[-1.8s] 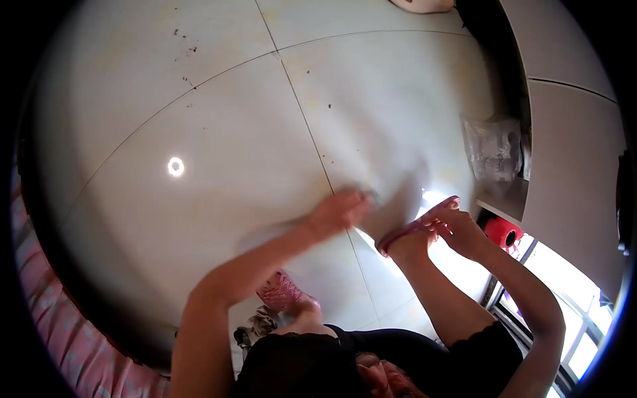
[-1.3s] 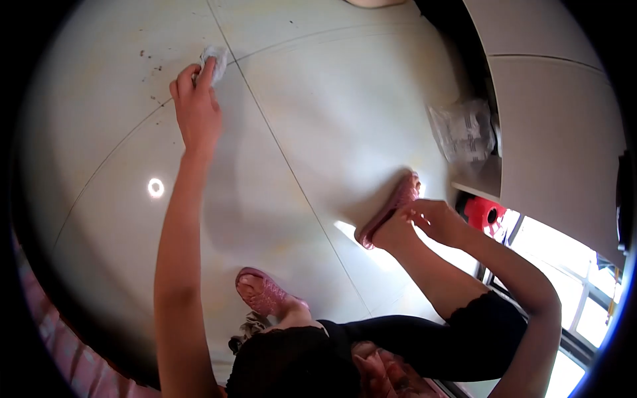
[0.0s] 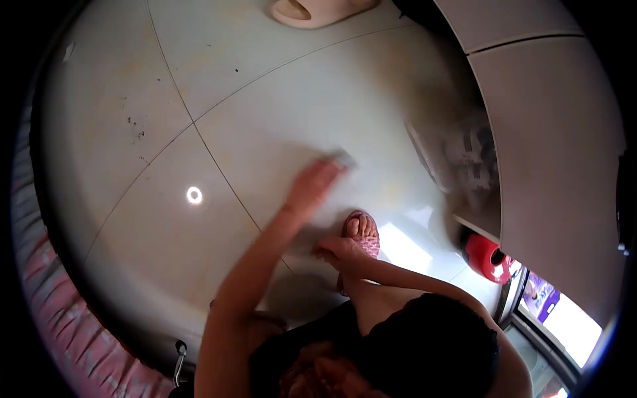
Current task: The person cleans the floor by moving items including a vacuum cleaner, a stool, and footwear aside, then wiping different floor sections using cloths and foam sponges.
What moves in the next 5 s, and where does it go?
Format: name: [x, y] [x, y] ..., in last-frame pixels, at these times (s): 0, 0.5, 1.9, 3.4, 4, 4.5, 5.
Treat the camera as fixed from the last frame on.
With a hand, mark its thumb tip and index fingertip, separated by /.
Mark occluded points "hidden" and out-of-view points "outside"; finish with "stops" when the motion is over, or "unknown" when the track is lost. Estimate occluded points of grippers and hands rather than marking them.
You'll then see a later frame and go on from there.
crumpled gray-white cloth: [342, 160] [416, 183] [425, 218] [406, 94] [397, 65] [406, 58] [334, 2]
pair of beige slippers: [320, 10] [320, 10] [320, 10] [320, 10] outside outside [166, 6]
left hand: [329, 180]/[342, 163] [398, 192]/[417, 186] [343, 202]/[363, 187] [162, 106]/[171, 94] outside outside [154, 30]/[157, 9]
right hand: [320, 253]/[314, 250] [324, 243]/[320, 236] [426, 217]/[434, 212] [404, 88]/[411, 83] [391, 67]/[395, 56] [406, 58]/[413, 50] [329, 8]/outside

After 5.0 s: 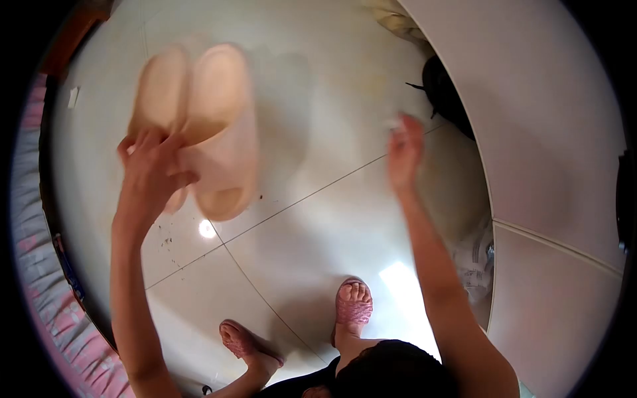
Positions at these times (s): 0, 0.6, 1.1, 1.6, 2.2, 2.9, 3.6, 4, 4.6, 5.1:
crumpled gray-white cloth: [396, 124] [393, 224] [312, 224] [214, 222] [226, 245] [212, 248] [341, 132] [302, 144] [360, 115] [379, 144]
pair of beige slippers: [195, 127] [311, 183] [427, 184] stops
left hand: [190, 180]/[185, 145] [313, 229]/[326, 209] [284, 323]/[297, 314] [233, 366]/[230, 357] [227, 340]/[227, 329] [174, 308]/[175, 289] [162, 332]/[162, 325] [122, 234]/[126, 225] [135, 209]/[142, 199] [107, 154]/[108, 144]
right hand: [390, 133]/[394, 118] [396, 241]/[400, 225] [321, 305]/[308, 297] [200, 249]/[184, 254] [210, 277]/[199, 275] [176, 311]/[154, 296] [306, 152]/[307, 135] [283, 158]/[269, 139] [327, 124]/[324, 97] [174, 130]/[164, 118]

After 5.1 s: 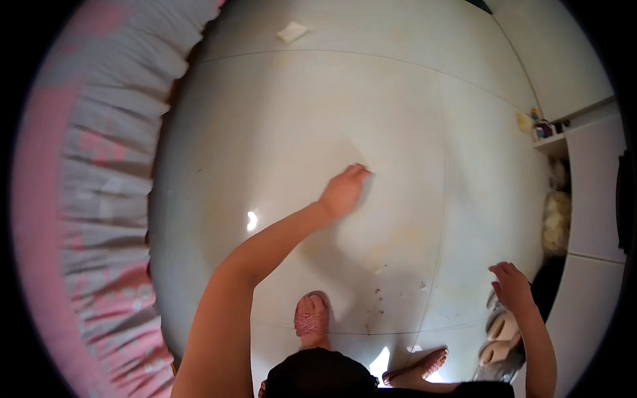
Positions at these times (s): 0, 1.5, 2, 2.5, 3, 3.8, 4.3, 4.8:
white foam sponge: [292, 32] [292, 32] [300, 30] [312, 160] [237, 324] [221, 316] [192, 301] [178, 313]
yellow foam sponge: [524, 122] [484, 97] [394, 86] [397, 97] [365, 146] [285, 226] [290, 220] [313, 223]
left hand: [355, 185]/[364, 176] [333, 95]/[339, 83] [299, 36]/[297, 22] [307, 171]/[301, 149] [243, 330]/[230, 321] [229, 322]/[214, 316] [200, 304]/[190, 302] [182, 306]/[177, 306]
right hand: [496, 287]/[493, 269] [490, 107]/[490, 96] [412, 101]/[394, 89] [413, 99]/[396, 88] [378, 147]/[367, 131] [297, 229]/[287, 209] [304, 226]/[292, 208] [328, 233]/[319, 213]

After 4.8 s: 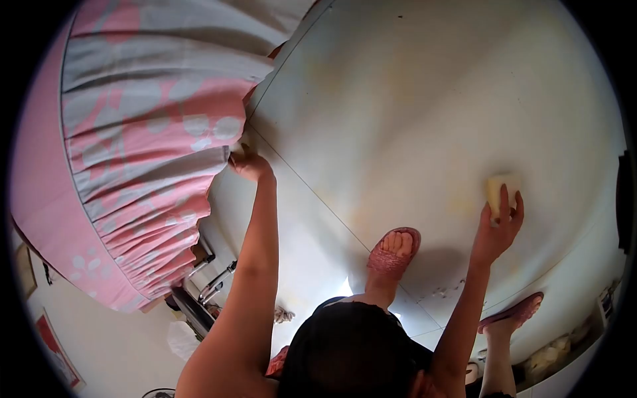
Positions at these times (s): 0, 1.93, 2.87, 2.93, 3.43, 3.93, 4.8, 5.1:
white foam sponge: [239, 148] [303, 79] [343, 72] [364, 72] [318, 29] [515, 86] outside [483, 43]
yellow foam sponge: [501, 193] [447, 192] [494, 106] [529, 125] [488, 136] [487, 136] [464, 132] [468, 143]
left hand: [251, 144]/[243, 140] [304, 86]/[291, 75] [346, 86]/[334, 73] [361, 89]/[354, 69] [314, 42]/[302, 39] [484, 93]/[503, 79] [387, 4]/outside [453, 45]/[461, 29]
right hand: [492, 205]/[505, 185] [433, 216]/[437, 191] [494, 127]/[491, 104] [526, 142]/[534, 117] [483, 161]/[492, 133] [481, 163]/[491, 132] [455, 158]/[469, 124] [460, 169]/[476, 132]

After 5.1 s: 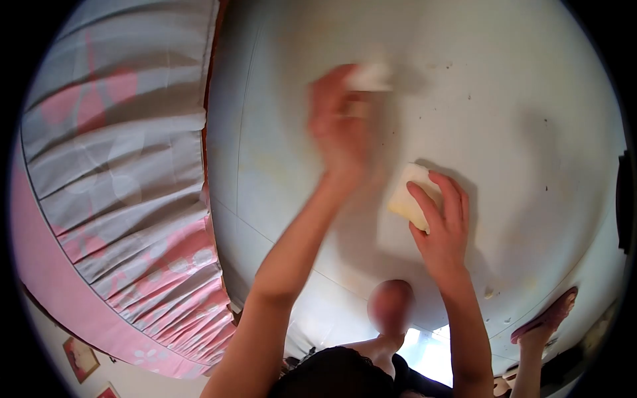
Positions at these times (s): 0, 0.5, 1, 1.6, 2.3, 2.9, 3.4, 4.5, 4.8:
white foam sponge: [368, 79] [346, 92] [440, 68] [535, 172] [523, 156] [517, 188] [434, 349] [555, 281] [568, 257]
yellow foam sponge: [415, 196] [459, 196] [467, 176] [472, 234] [467, 259] [463, 277] [510, 358] [491, 338] [468, 345]
left hand: [348, 94]/[345, 70] [337, 115]/[324, 97] [399, 69]/[397, 50] [501, 160]/[521, 143] [491, 154]/[513, 133] [498, 202]/[517, 185] [419, 344]/[424, 350] [553, 264]/[565, 285] [560, 261]/[574, 253]
right hand: [419, 223]/[414, 185] [451, 218]/[458, 182] [459, 203]/[467, 165] [448, 232]/[469, 206] [383, 259]/[379, 238] [450, 292]/[457, 274] [499, 351]/[515, 360] [478, 330]/[501, 335] [451, 345]/[470, 346]

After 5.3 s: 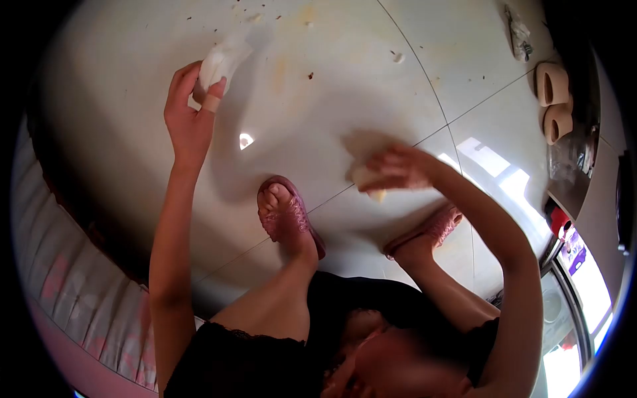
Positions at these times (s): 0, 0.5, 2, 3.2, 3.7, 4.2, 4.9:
white foam sponge: [222, 68] [216, 68] [384, 194] outside outside [176, 53] [388, 83]
yellow foam sponge: [370, 180] [328, 68] [481, 158] outside [525, 87] [510, 106] [449, 28]
left hand: [221, 81]/[212, 64] [206, 93]/[197, 69] [368, 199]/[380, 196] outside [250, 16]/outside [160, 87]/[179, 45] [375, 103]/[399, 84]
right hand: [388, 179]/[364, 190] [348, 86]/[315, 77] [476, 155]/[493, 154] outside [529, 82]/[534, 73] [499, 104]/[509, 106] [439, 46]/[461, 24]

